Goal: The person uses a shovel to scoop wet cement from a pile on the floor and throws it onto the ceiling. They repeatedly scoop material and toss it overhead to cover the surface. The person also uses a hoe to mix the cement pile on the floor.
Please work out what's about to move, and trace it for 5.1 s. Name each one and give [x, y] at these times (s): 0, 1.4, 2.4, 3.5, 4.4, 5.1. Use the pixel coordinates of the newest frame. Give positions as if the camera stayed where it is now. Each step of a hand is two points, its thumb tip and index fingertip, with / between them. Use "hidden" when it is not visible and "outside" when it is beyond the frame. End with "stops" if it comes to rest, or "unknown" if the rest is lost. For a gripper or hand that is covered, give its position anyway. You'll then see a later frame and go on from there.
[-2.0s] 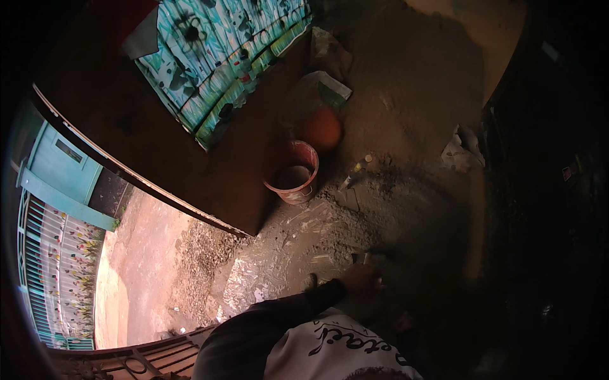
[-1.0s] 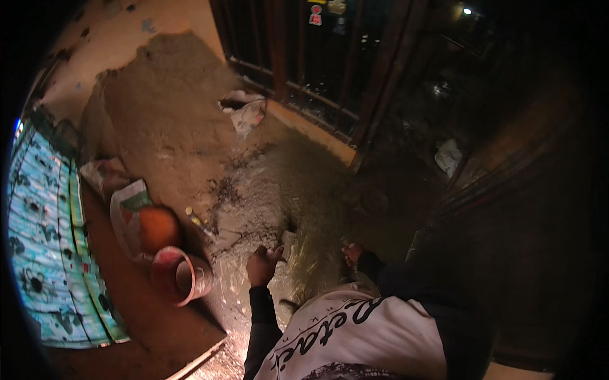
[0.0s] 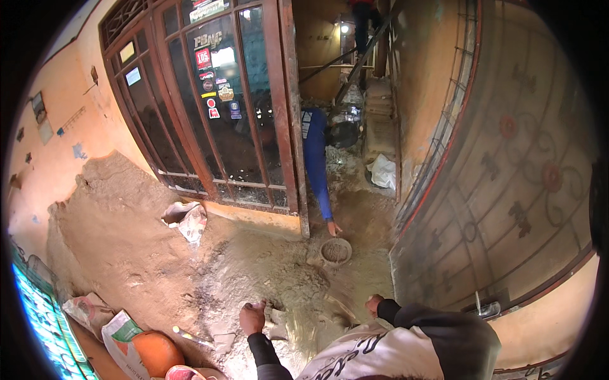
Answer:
left hand: [261, 303]/[252, 311] [260, 303]/[250, 312] [263, 305]/[255, 315] [258, 305]/[249, 314] [261, 313]/[251, 322] [262, 316]/[253, 325]
right hand: [363, 308]/[365, 311] [350, 309]/[355, 311] [352, 305]/[357, 308] [353, 308]/[360, 312] [319, 267]/[323, 284] [322, 265]/[317, 287]

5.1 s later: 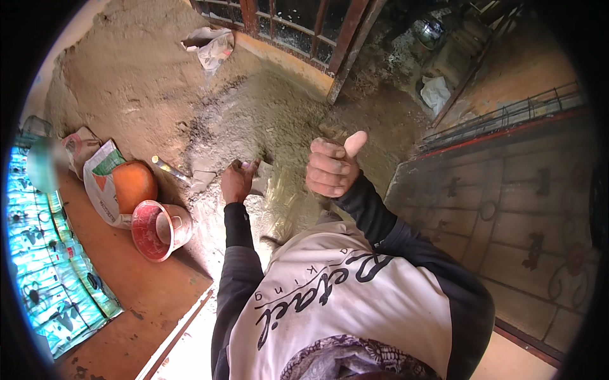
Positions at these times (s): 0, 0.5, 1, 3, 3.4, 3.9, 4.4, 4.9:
shovel with wooden shaft and D-grip: [255, 177] [253, 169] [232, 200] [232, 179] [232, 161] [227, 158] [224, 163] [223, 164]
left hand: [258, 162]/[243, 169] [262, 156]/[249, 167] [256, 163]/[247, 175] [218, 161]/[221, 165] [220, 141]/[228, 151] [212, 136]/[220, 145] [212, 131]/[211, 139] [216, 134]/[214, 140]
right hand: [364, 132]/[344, 155] [342, 133]/[334, 154] [284, 166]/[286, 174] [222, 162]/[220, 161] [225, 150]/[222, 144] [221, 143]/[222, 129] [300, 176]/[296, 177] [316, 218]/[319, 221]

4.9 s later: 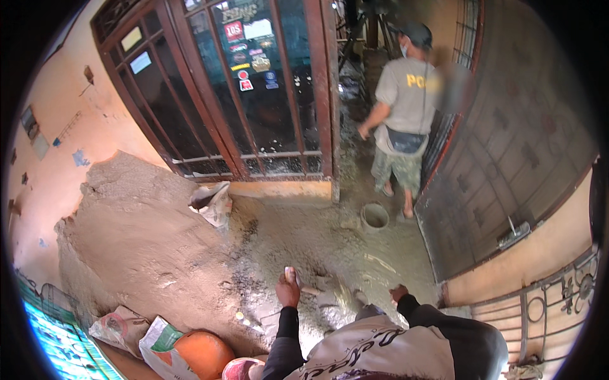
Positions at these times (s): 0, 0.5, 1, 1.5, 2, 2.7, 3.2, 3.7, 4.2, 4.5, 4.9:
shovel with wooden shaft and D-grip: [310, 290] [313, 292] [332, 281] [334, 318] [348, 375] [339, 355] [340, 354] [373, 315] [395, 270] [392, 274] [354, 337]
left hand: [292, 270]/[289, 278] [294, 279]/[288, 287] [332, 273]/[325, 279] [337, 338]/[337, 342] outside outside outside [369, 362]/[369, 365] [379, 317]/[387, 313] [371, 330]/[379, 326] outside
right hand: [388, 291]/[391, 291] [379, 298]/[385, 301] [377, 284]/[380, 288] [333, 310]/[329, 319] outside [326, 342]/[328, 343] [331, 349]/[333, 348] [368, 301]/[368, 302] [391, 262]/[392, 261] [388, 269]/[388, 268] [353, 343]/[355, 343]

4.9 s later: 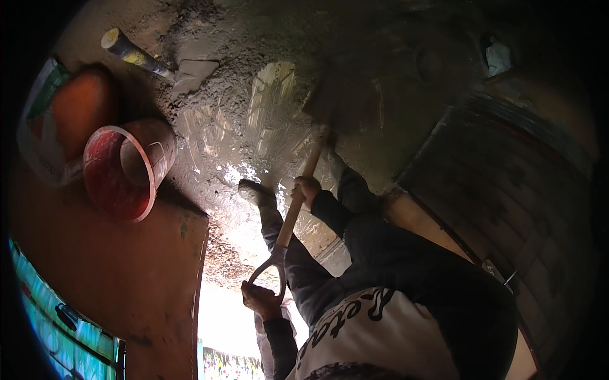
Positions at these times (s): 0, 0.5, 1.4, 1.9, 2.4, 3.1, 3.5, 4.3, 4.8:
shovel with wooden shaft and D-grip: [306, 177] [292, 143] [377, 143] [402, 143] [370, 147] [295, 143] [332, 134] [343, 8] [291, 26]
left hand: [244, 282]/[256, 289] [257, 224]/[254, 231] [320, 212]/[309, 208] [337, 174]/[346, 178] [300, 207]/[296, 205] [395, 262]/[368, 259] [420, 169]/[385, 190] outside outside
right hand: [295, 179]/[296, 180] [284, 127]/[285, 129] [376, 127]/[374, 127] [406, 128]/[403, 130] [376, 131]/[372, 134] [302, 142]/[292, 159] [417, 150]/[412, 151] [391, 139]/[385, 135] [367, 185]/[366, 183]

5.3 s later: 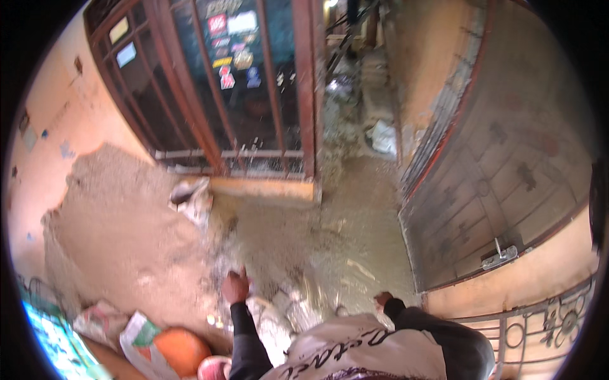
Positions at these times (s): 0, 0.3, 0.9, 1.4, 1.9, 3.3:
shovel with wooden shaft and D-grip: [257, 303] [268, 296] [275, 304] [249, 373] outside outside
left hand: [245, 268]/[239, 279] [263, 279]/[256, 287] [255, 314]/[255, 329] outside outside [243, 342]/[252, 338]
right hand: [375, 302]/[374, 303] [355, 287]/[356, 290] [316, 293]/[318, 295] [337, 289]/[339, 290] [319, 294]/[320, 295] [222, 321]/[226, 316]

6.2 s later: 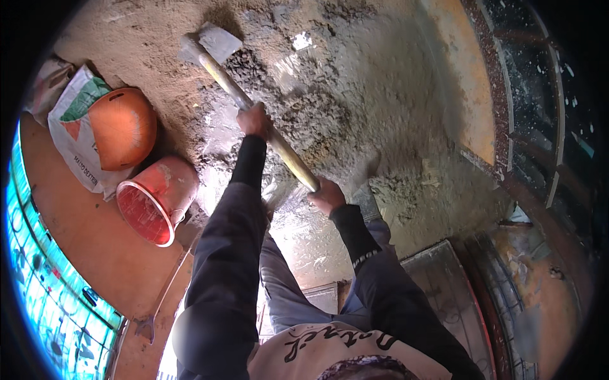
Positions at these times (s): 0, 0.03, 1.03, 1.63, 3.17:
hoe with yellowish handle: [253, 111] [251, 113] [279, 163] [223, 181] [330, 203]
left hand: [264, 111]/[263, 115] [262, 110]/[262, 113] [296, 167]/[294, 166] [245, 178]/[243, 182] [348, 213]/[342, 214]
right hand: [309, 199]/[317, 190] [308, 196]/[315, 188] [334, 249]/[344, 238] [285, 255]/[291, 252] [359, 300]/[372, 289]

